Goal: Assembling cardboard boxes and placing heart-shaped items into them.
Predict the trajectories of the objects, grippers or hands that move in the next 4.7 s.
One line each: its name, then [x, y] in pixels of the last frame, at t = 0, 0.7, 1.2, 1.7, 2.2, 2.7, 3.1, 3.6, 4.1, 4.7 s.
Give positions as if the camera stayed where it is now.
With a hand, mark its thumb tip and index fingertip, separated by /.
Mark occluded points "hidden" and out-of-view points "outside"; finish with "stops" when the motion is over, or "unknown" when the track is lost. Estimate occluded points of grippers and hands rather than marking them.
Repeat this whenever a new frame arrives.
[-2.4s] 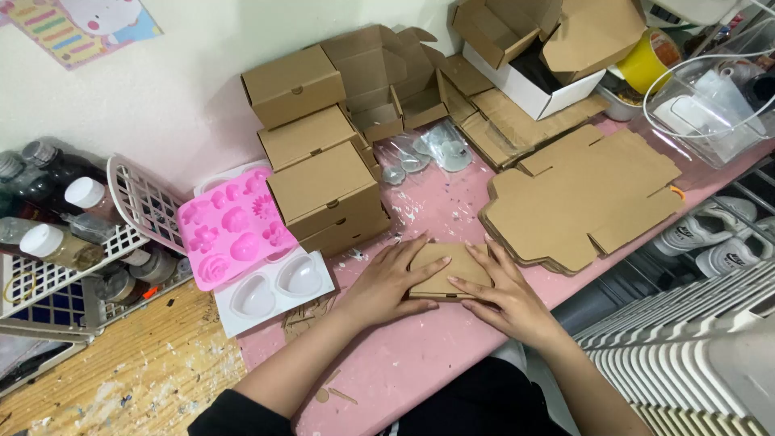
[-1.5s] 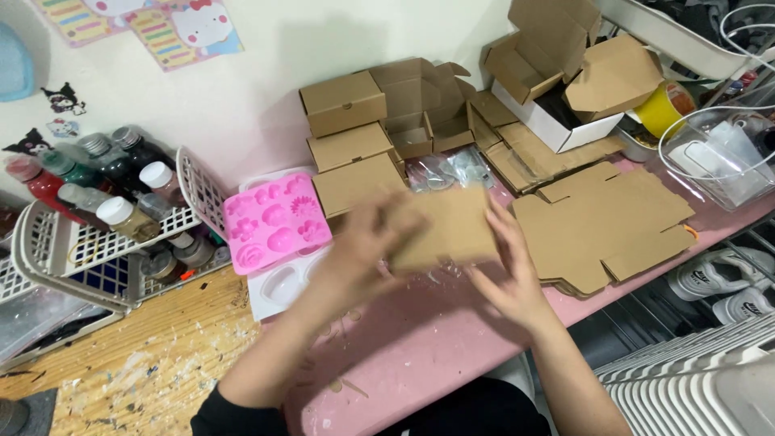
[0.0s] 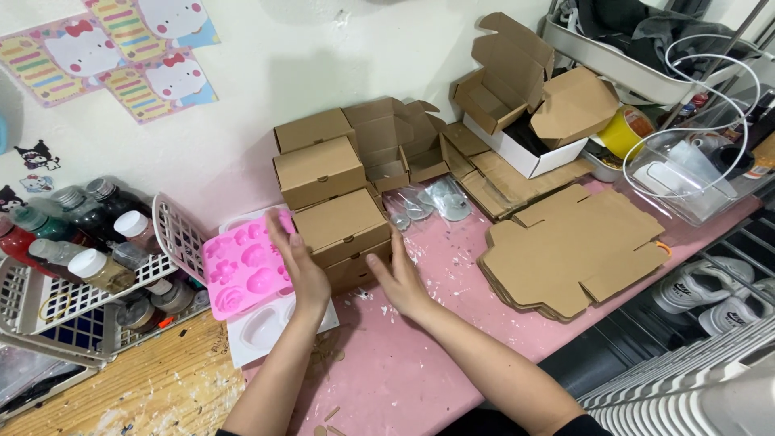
brown cardboard mailer box: [420, 143] [419, 138] [403, 130] [421, 128] [471, 242] [422, 320] [424, 303] [421, 297] stops
empty clear plastic bag: hidden hidden hidden hidden hidden [413, 316] [413, 316] [409, 311] [474, 249] [545, 177]
left hand: [297, 233]/[271, 209] [432, 302]/[434, 283] [423, 299]/[428, 281] [423, 296]/[426, 274] [428, 300]/[403, 244] [391, 307]/[395, 296] [394, 302]/[404, 281] [396, 301]/[399, 285] [394, 294]/[393, 287] [394, 294]/[395, 284]
right hand: [365, 259]/[397, 220] [411, 168]/[419, 164] [430, 144]/[449, 145] [445, 142]/[461, 145] [503, 248]/[506, 250] [489, 265]/[493, 263] [488, 288]/[492, 281] [421, 329]/[426, 303] [507, 246]/[516, 237] [547, 185]/[543, 173]

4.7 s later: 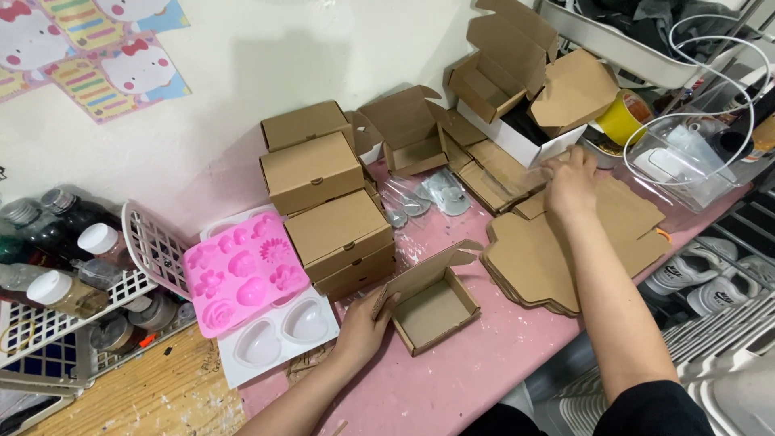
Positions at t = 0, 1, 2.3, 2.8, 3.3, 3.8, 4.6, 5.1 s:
brown cardboard mailer box: [432, 302] [429, 305] [427, 301] [443, 304] [444, 309] [447, 310] [434, 290] [431, 289]
empty clear plastic bag: [551, 173] [579, 192] stops
grey heart-shaped item in clear bag: [448, 195] [450, 198] [438, 313] [438, 313] hidden hidden hidden hidden
left hand: [397, 300]/[396, 289] [395, 300]/[395, 292] [413, 327]/[380, 272] [434, 349]/[396, 279] [426, 341]/[410, 282] [415, 337]/[406, 281] [417, 317]/[385, 266] [410, 313]/[385, 266]
right hand: [546, 178]/[542, 167] [453, 210]/[460, 205] [485, 312]/[490, 277] [469, 300]/[472, 283] [485, 339]/[475, 304] [493, 334]/[476, 297] [483, 287]/[465, 284] [476, 285]/[468, 268]

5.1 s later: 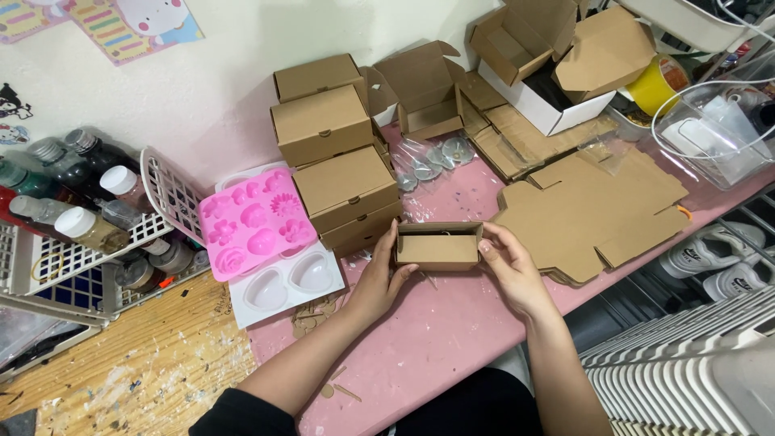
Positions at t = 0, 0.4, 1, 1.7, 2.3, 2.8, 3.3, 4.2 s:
brown cardboard mailer box: [438, 247] [437, 249] [441, 247] [440, 247] [442, 248] [443, 250] [445, 256] [446, 263]
left hand: [415, 269]/[394, 221] [414, 269]/[393, 223] [411, 263]/[395, 220] [412, 270]/[396, 232] [414, 270]/[403, 229] [412, 274]/[407, 237] [410, 277]/[409, 245] [419, 270]/[417, 243]
right hand: [484, 245]/[478, 229] [483, 250]/[476, 228] [476, 252]/[477, 230] [478, 247]/[477, 225] [485, 240]/[477, 228] [483, 245]/[478, 226] [472, 277]/[474, 238] [490, 257]/[463, 244]

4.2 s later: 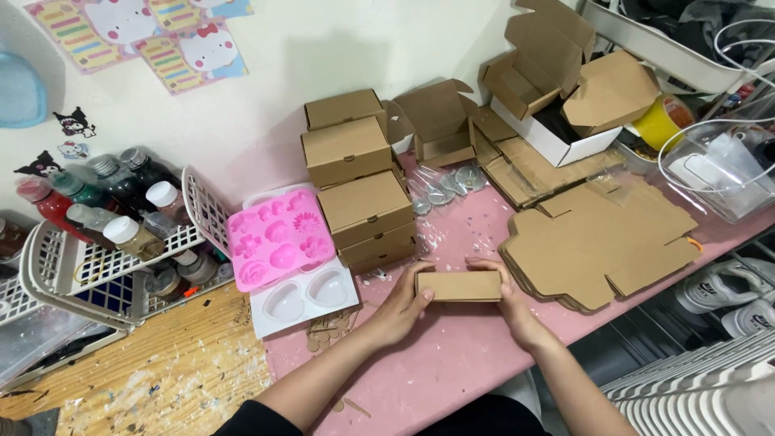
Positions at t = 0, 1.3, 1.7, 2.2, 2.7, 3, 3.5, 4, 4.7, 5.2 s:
brown cardboard mailer box: [459, 286] [365, 188] stops
brown cardboard mailer box: [438, 124] [438, 124] [438, 124] [438, 124] [438, 124] [464, 108] [486, 251] [428, 277] [428, 275] [434, 269]
grey rose-patterned item in clear bag: hidden hidden hidden hidden hidden hidden [469, 190] [469, 190] [510, 189] [499, 261]
left hand: [433, 289]/[431, 264] [366, 222]/[307, 172] [457, 276]/[453, 267] [443, 275]/[438, 247] [444, 277]/[439, 248] [444, 275]/[438, 246] [456, 273]/[445, 231] [394, 265]/[396, 255] [396, 265]/[398, 250] [400, 272]/[396, 251]
right hand: [502, 279]/[476, 267] [401, 282]/[421, 217] [449, 226]/[452, 206] [426, 225]/[423, 199] [468, 169]/[464, 135] [469, 154]/[472, 147] [519, 290]/[513, 280] [466, 238]/[463, 205] [529, 185]/[518, 182] [504, 281]/[511, 268]

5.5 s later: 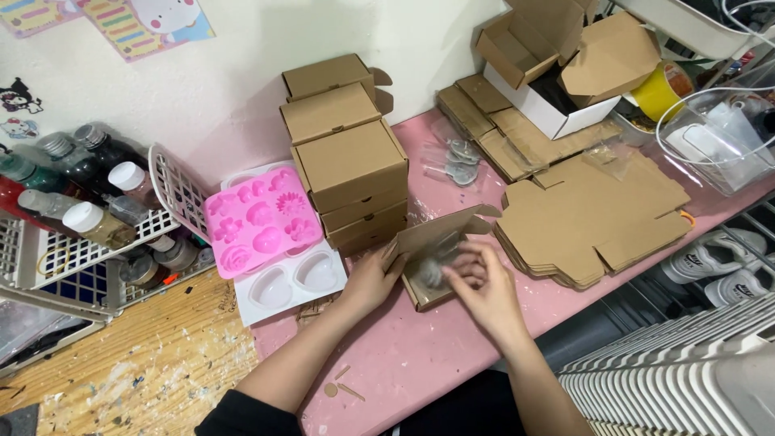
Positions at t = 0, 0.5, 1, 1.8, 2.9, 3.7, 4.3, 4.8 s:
brown cardboard mailer box: [438, 260] [442, 261] [448, 269] [462, 270] [470, 272] [461, 270] [459, 266] [451, 253]
left hand: [406, 261]/[405, 242] [407, 255]/[402, 231] [432, 274]/[393, 235] [450, 301]/[423, 241] [436, 306]/[449, 257] [430, 313]/[440, 251] [432, 301]/[427, 236] [427, 277]/[400, 232]
right hand: [447, 275]/[457, 247] [473, 274]/[513, 232] [472, 270]/[486, 242] [506, 277]/[499, 258] [509, 284]/[495, 257] [497, 293]/[485, 253] [498, 274]/[485, 245] [491, 237]/[488, 240]

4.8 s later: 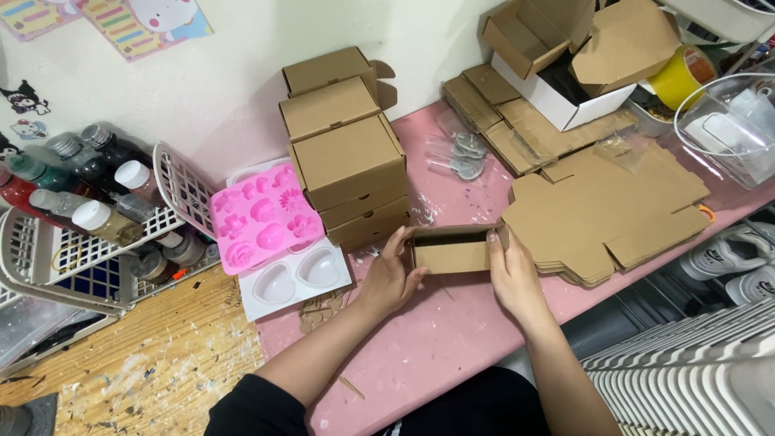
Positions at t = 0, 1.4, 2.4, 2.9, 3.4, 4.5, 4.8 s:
brown cardboard mailer box: [452, 251] [449, 252] [450, 257] [454, 261] [460, 268] [470, 290] [423, 221]
left hand: [427, 274]/[400, 228] [428, 267]/[406, 221] [429, 266]/[414, 244] [432, 273]/[436, 253] [434, 284]/[434, 239] [430, 335]/[436, 248] [400, 290]/[372, 222]
right hand: [493, 234]/[491, 237] [498, 236]/[474, 222] [475, 284]/[468, 259] [473, 285]/[470, 261] [484, 288]/[495, 241] [485, 331]/[508, 257] [452, 269]/[480, 189]

